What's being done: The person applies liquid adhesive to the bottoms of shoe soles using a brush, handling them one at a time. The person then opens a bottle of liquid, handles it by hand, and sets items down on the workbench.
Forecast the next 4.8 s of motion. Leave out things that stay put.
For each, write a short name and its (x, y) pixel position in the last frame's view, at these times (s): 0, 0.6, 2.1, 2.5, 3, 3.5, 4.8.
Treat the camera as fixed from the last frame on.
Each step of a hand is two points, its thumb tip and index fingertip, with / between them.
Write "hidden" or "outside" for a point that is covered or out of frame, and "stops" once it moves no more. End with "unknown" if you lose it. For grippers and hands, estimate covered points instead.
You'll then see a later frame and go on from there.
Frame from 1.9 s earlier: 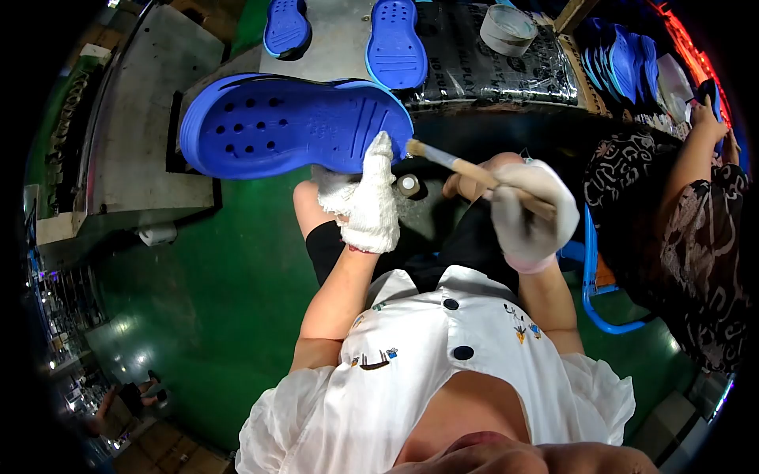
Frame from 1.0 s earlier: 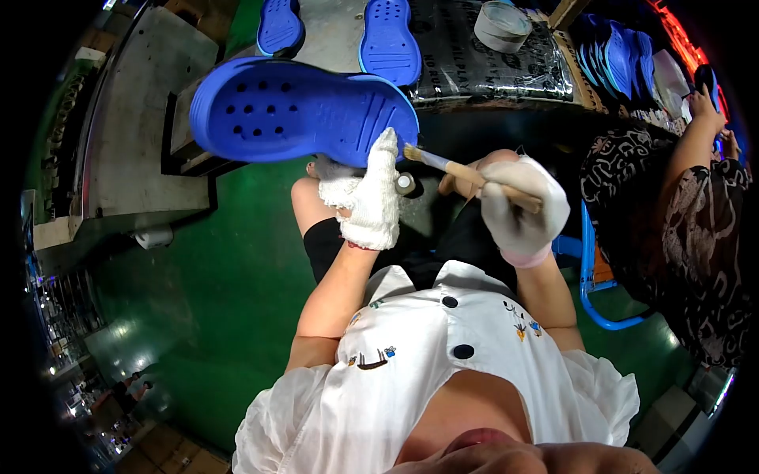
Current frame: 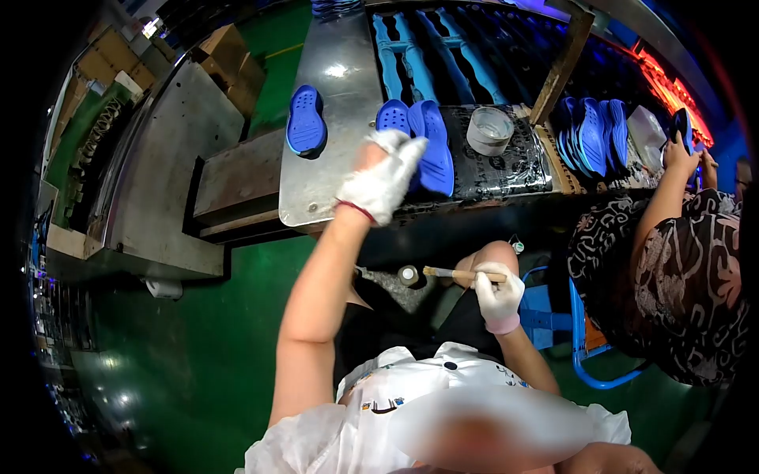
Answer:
wooden-handled glue brush: (464, 275) (446, 281) (466, 270) (481, 261) (473, 275) (473, 283) (521, 134)
stack of blue shoe soles: (306, 120) (279, 140) (333, 202) (337, 203) (335, 210) (334, 214) (367, 128)
left hand: (416, 145)/(403, 141) (260, 153)/(269, 166) (401, 228)/(374, 221) (398, 232)/(365, 222) (404, 229)/(373, 221) (399, 240)/(380, 233) (364, 155)/(343, 130)
right hand: (481, 274)/(481, 270) (462, 280)/(463, 276) (484, 280)/(484, 274) (496, 268)/(495, 263) (496, 280)/(496, 274) (497, 284)/(493, 280) (511, 160)/(513, 142)

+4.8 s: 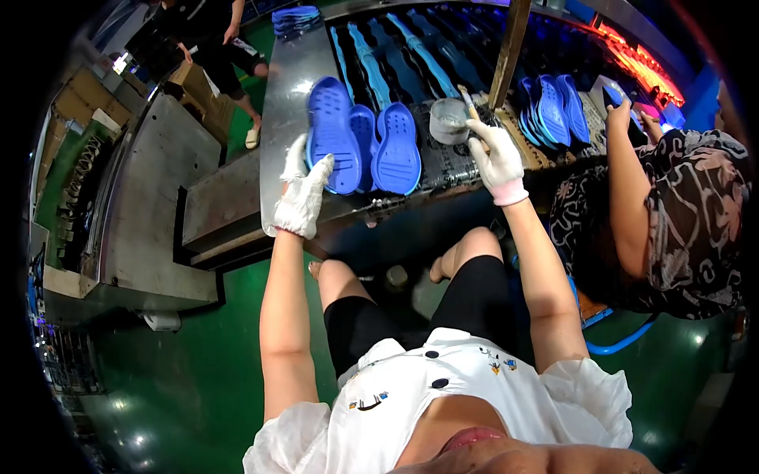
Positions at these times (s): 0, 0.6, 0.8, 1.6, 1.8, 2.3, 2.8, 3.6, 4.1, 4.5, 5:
wooden-handled glue brush: (474, 116) (457, 118) (459, 119) stops
stack of blue shoe soles: (396, 148) (396, 148) (396, 148) (400, 146) (372, 169) (383, 126) (309, 217) (589, 116) (578, 111) (578, 111) hidden
stack of blue shoe soles: (364, 145) (364, 145) (364, 145) (373, 153) (374, 155) (375, 160) (369, 162) (615, 144) (567, 111) hidden hidden
stack of blue shoe soles: (333, 134) (349, 138) (352, 140) (348, 144) (332, 165) (343, 173) (326, 169) (546, 121) (555, 107) (553, 106) hidden
left hand: (332, 158)/(312, 139) (336, 154)/(325, 142) (334, 151)/(326, 143) (350, 175)/(327, 155) (354, 201)/(328, 187) (347, 206)/(337, 197) (324, 231)/(328, 226) (562, 171)/(545, 148) (566, 136)/(535, 121) (490, 268)/(491, 264) (416, 305)/(415, 305)
right hand: (471, 143)/(470, 125) (457, 143)/(466, 118) (459, 149)/(474, 120) (409, 193)/(413, 179) (405, 205)/(406, 187) (417, 169)/(405, 161) (370, 219)/(355, 207) (592, 161)/(583, 157) (590, 142)/(584, 142) (521, 234)/(513, 235) (430, 287)/(431, 285)

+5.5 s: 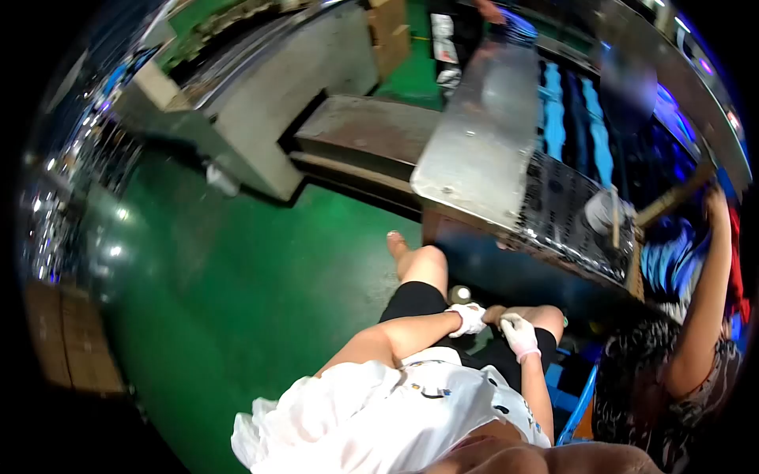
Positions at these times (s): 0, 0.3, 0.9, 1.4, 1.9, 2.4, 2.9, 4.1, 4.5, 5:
wooden-handled glue brush: (615, 217) (615, 217) (615, 217) (615, 217) (615, 217) (615, 217) (616, 220) (642, 243) (616, 287) (555, 302)
stack of blue shoe soles: hidden hidden hidden (543, 58) (543, 58) (543, 58) (504, 148) (483, 198) (467, 196) (461, 192)
left hand: (468, 332)/(470, 329) (477, 328)/(472, 320) (484, 331)/(479, 324) (483, 334)/(476, 323) (482, 334)/(477, 322) (514, 267)/(522, 256) (509, 191)/(514, 183) (463, 221)/(455, 205) (502, 239)/(499, 220) (512, 250)/(493, 232)
right hand: (503, 321)/(502, 320) (503, 318)/(501, 317) (501, 322)/(500, 319) (501, 323)/(500, 319) (503, 324)/(502, 321) (547, 316)/(543, 312) (608, 245)/(618, 224) (643, 250)/(650, 247) (627, 310)/(632, 301) (562, 312)/(572, 309)

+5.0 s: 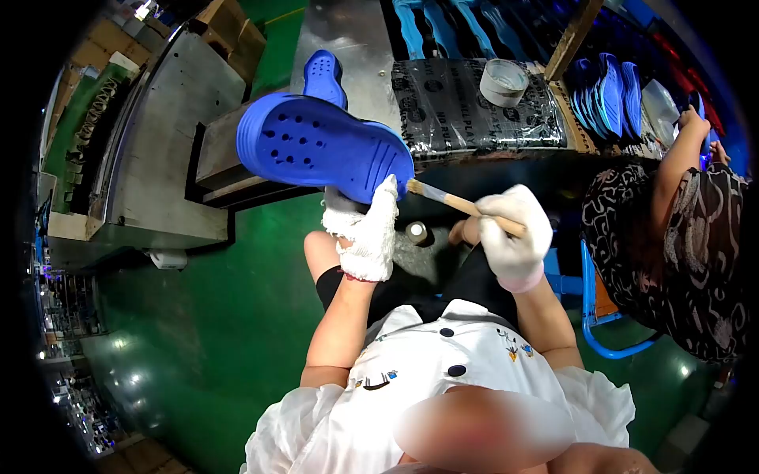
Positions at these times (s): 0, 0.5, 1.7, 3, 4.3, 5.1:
wooden-handled glue brush: (466, 206) (476, 204) (486, 210) (449, 224) (450, 225) (488, 191)
stack of blue shoe soles: (325, 147) (334, 142) (341, 145) (552, 90) hidden hidden
stack of blue shoe soles: (324, 81) (324, 81) (324, 81) (324, 81) (315, 97) (301, 162)
left hand: (388, 176)/(363, 169) (394, 180)/(371, 171) (412, 184)/(375, 162) (588, 140)/(575, 113) (297, 104)/(291, 125) (359, 172)/(329, 165)
right hand: (481, 213)/(486, 206) (486, 207)/(489, 202) (502, 208)/(506, 205) (471, 209)/(468, 213) (467, 209)/(466, 213) (507, 207)/(509, 195)

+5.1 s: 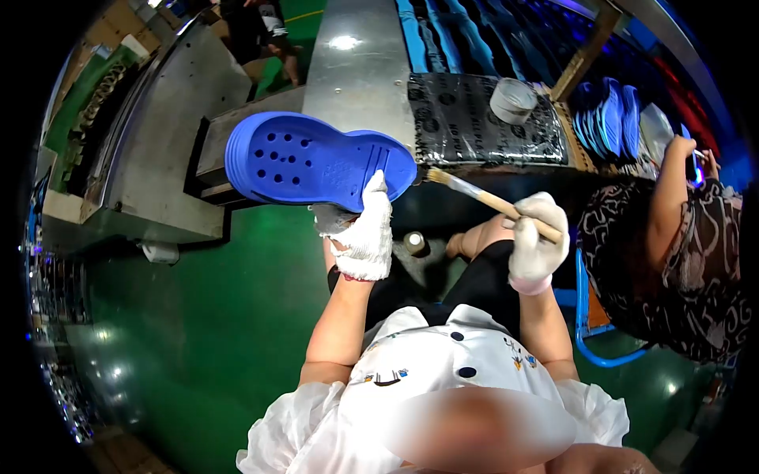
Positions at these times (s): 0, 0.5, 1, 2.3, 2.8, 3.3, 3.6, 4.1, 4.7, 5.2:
wooden-handled glue brush: (493, 203) (473, 215) (479, 214) (499, 227) (475, 230) (467, 245) (476, 249) (513, 128) (406, 114) (406, 116)
stack of blue shoe soles: (320, 161) (335, 152) (339, 153) (350, 172) (526, 142) (615, 149) (619, 130) stops
left hand: (377, 175)/(348, 166) (390, 181)/(352, 168) (395, 182)/(353, 163) (414, 185)/(387, 174) (546, 178)/(531, 158) (616, 169)/(603, 150) (461, 135)/(453, 132) (380, 131)/(372, 135) (369, 130)/(364, 133) (371, 132)/(367, 133)
right hand: (514, 217)/(518, 206) (492, 225)/(494, 218) (494, 224)/(498, 218) (508, 237)/(517, 233) (494, 232)/(495, 228) (482, 246)/(482, 243) (488, 251)/(491, 247) (510, 164)/(511, 147) (413, 140)/(405, 123) (407, 143)/(400, 126)

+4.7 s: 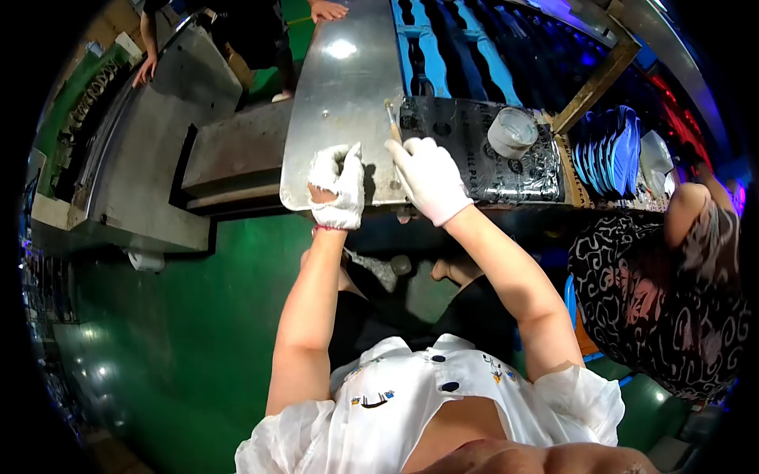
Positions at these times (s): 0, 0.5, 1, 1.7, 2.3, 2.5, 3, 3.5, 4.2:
wooden-handled glue brush: (396, 133) (396, 135) (393, 148) stops
clear plastic bottle with white cap: (401, 265) (401, 265) (401, 265) (401, 265) (401, 265) (401, 269) (402, 281) (403, 296) (447, 317)
left hand: (355, 151)/(349, 154) (357, 153)/(353, 154) (358, 151)/(353, 155) (361, 149)/(354, 152) (367, 153)/(364, 159) (362, 165)/(361, 162) (365, 192)/(364, 167) (364, 167)/(364, 161) (448, 347)/(430, 262)
right hand: (403, 163)/(395, 144) (396, 166)/(389, 147) (410, 224)/(411, 224) (409, 244)/(399, 248) (413, 276)/(416, 276) (410, 281)/(410, 271) (400, 285)/(397, 278) (399, 293)/(402, 285) (462, 332)/(458, 303)

